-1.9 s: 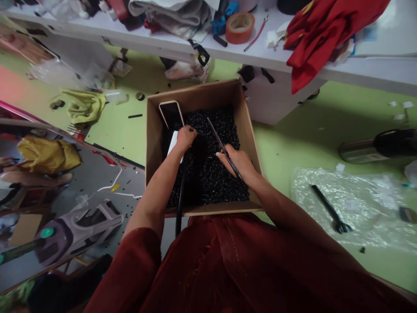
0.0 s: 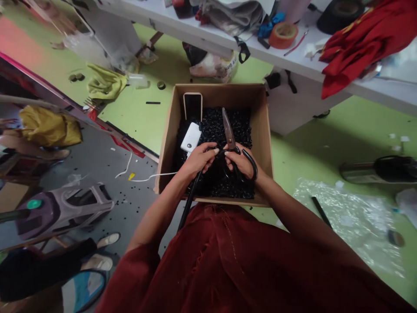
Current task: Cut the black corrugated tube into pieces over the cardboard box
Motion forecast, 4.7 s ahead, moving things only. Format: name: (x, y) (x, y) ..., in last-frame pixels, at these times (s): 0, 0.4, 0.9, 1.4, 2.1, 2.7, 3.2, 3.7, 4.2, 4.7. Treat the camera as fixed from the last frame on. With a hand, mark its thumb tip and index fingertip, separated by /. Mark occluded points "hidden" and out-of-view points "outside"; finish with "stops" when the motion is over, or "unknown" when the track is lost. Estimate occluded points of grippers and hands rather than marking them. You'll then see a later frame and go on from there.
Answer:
large black-handled scissors: (231, 144) (223, 138) (223, 139) (222, 140) (218, 148) (216, 151) (216, 151) (216, 150) (225, 146) (231, 142)
black corrugated tube: (190, 198) (180, 195) (181, 191) (181, 190) (182, 189) (182, 190) (183, 190) (183, 190) (182, 190) (179, 194)
left hand: (219, 150)/(219, 147) (210, 149)/(210, 150) (210, 150)/(210, 151) (211, 148)/(211, 150) (202, 137)/(200, 136) (203, 138)/(199, 138) (204, 139)/(201, 139) (203, 140)/(200, 139) (209, 146)/(207, 141) (209, 148)/(210, 145)
right hand: (224, 152)/(225, 150) (215, 149)/(216, 145) (215, 152)/(215, 147) (214, 150)/(214, 147) (211, 161)/(213, 152) (209, 164)/(212, 154) (211, 161)/(212, 156) (214, 159)/(215, 159) (220, 152)/(221, 153) (225, 148)/(227, 146)

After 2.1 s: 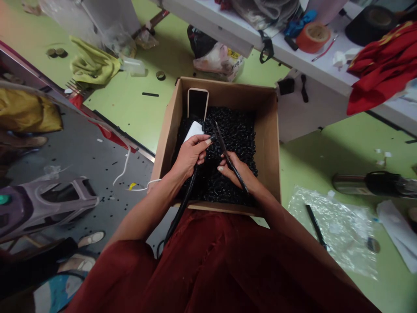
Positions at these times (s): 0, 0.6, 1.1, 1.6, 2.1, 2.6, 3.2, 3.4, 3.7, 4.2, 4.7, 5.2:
large black-handled scissors: (226, 155) (223, 157) (223, 157) (223, 157) (233, 152) (239, 148) (235, 151) (234, 151) (234, 151) (235, 152) (229, 154) (224, 155)
black corrugated tube: (186, 200) (185, 200) (186, 200) (186, 200) (184, 200) (181, 203) (154, 219) (149, 229) (143, 231) (176, 206) (180, 200) (180, 202)
left hand: (212, 142)/(209, 140) (211, 143)/(207, 142) (213, 144)/(209, 144) (211, 145)/(207, 143) (217, 152)/(215, 146) (216, 154)/(217, 150) (201, 174)/(200, 175) (199, 180)/(195, 176) (198, 180)/(197, 181) (219, 150)/(217, 148) (210, 140)/(208, 138) (213, 142)/(208, 140)
right hand: (217, 169)/(220, 157) (215, 171)/(218, 159) (217, 168)/(218, 162) (221, 167)/(221, 166) (227, 159)/(228, 160) (233, 154)/(234, 152) (231, 157)/(233, 153) (230, 158)/(232, 153) (230, 158)/(232, 153) (229, 157)/(230, 156) (222, 164)/(223, 155) (221, 166)/(221, 157)

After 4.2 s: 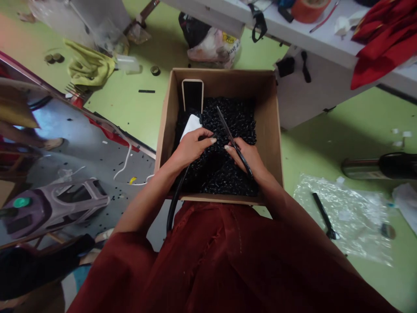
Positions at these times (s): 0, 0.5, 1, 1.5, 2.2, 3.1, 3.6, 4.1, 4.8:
large black-handled scissors: (233, 142) (226, 145) (222, 146) (222, 146) (222, 147) (222, 147) (229, 144) (232, 142) (233, 144)
black corrugated tube: (175, 198) (179, 192) (179, 194) (179, 194) (178, 194) (178, 194) (177, 195) (178, 191) (179, 200)
left hand: (215, 140)/(213, 138) (206, 131)/(203, 129) (209, 133)/(204, 132) (210, 133)/(205, 132) (209, 134)/(205, 133) (210, 134)/(205, 134) (217, 143)/(213, 144) (214, 128)/(215, 127) (210, 127)/(212, 123)
right hand: (226, 147)/(228, 147) (220, 155)/(221, 146) (219, 157)/(219, 149) (218, 157)/(219, 149) (217, 157)/(219, 150) (222, 157)/(220, 155) (227, 152)/(226, 152) (228, 149)/(231, 144) (229, 149)/(231, 146)

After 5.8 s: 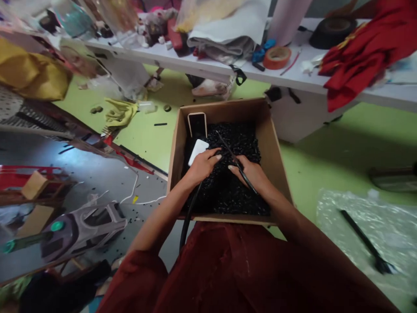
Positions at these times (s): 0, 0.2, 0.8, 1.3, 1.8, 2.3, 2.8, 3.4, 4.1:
large black-handled scissors: (235, 161) (232, 161) (232, 162) (229, 165) (226, 164) (226, 164) (226, 165) (227, 167) (232, 164)
right hand: (231, 167)/(233, 162) (228, 170)/(229, 163) (228, 170)/(229, 163) (224, 176)/(226, 165) (223, 177)/(225, 166) (223, 178)/(226, 167) (225, 174)/(227, 172) (226, 175)/(229, 173) (230, 171)/(235, 168)

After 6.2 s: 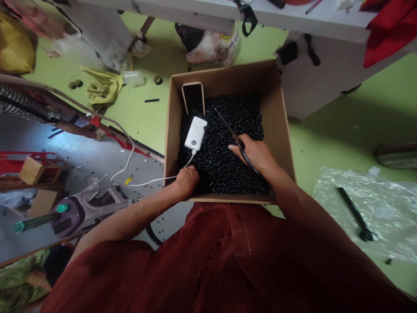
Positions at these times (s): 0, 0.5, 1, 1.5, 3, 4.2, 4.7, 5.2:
large black-handled scissors: (238, 141) (238, 143) (241, 134) (239, 137) (231, 141) (243, 132) stops
black corrugated tube: hidden (164, 233) (202, 188) (197, 189) (197, 189) (191, 196) (180, 216) (194, 190)
right hand: (231, 147)/(237, 142) (230, 148)/(237, 143) (235, 141)/(237, 137) (231, 145)/(233, 138) (228, 150)/(229, 147) (237, 140)/(240, 137) stops

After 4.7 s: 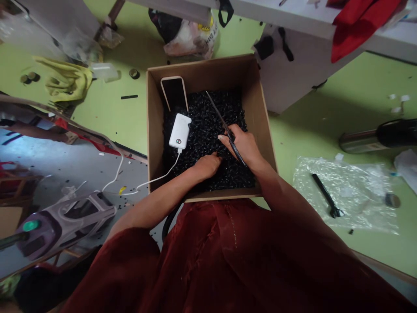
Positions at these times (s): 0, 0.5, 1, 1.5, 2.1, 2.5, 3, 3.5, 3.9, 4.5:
large black-handled scissors: (227, 130) (225, 128) (218, 135) (218, 137) (218, 138) (226, 129) stops
black corrugated tube: (169, 219) (182, 191) (182, 191) (182, 191) (183, 191) (182, 193) (168, 224) (170, 219) (181, 204) (178, 213)
left hand: (216, 166)/(219, 168) (208, 129)/(206, 125) (200, 124)/(196, 122) (204, 126)/(198, 124) (202, 125)/(196, 125) (211, 133)/(206, 128) (227, 185)/(230, 187) (220, 185)/(222, 185) (223, 165)/(227, 158) (230, 168)/(232, 171)
right hand: (221, 137)/(224, 133) (219, 137)/(223, 132) (212, 147)/(217, 135) (212, 147)/(216, 139) (214, 146)/(218, 144) (220, 137)/(224, 134) stops

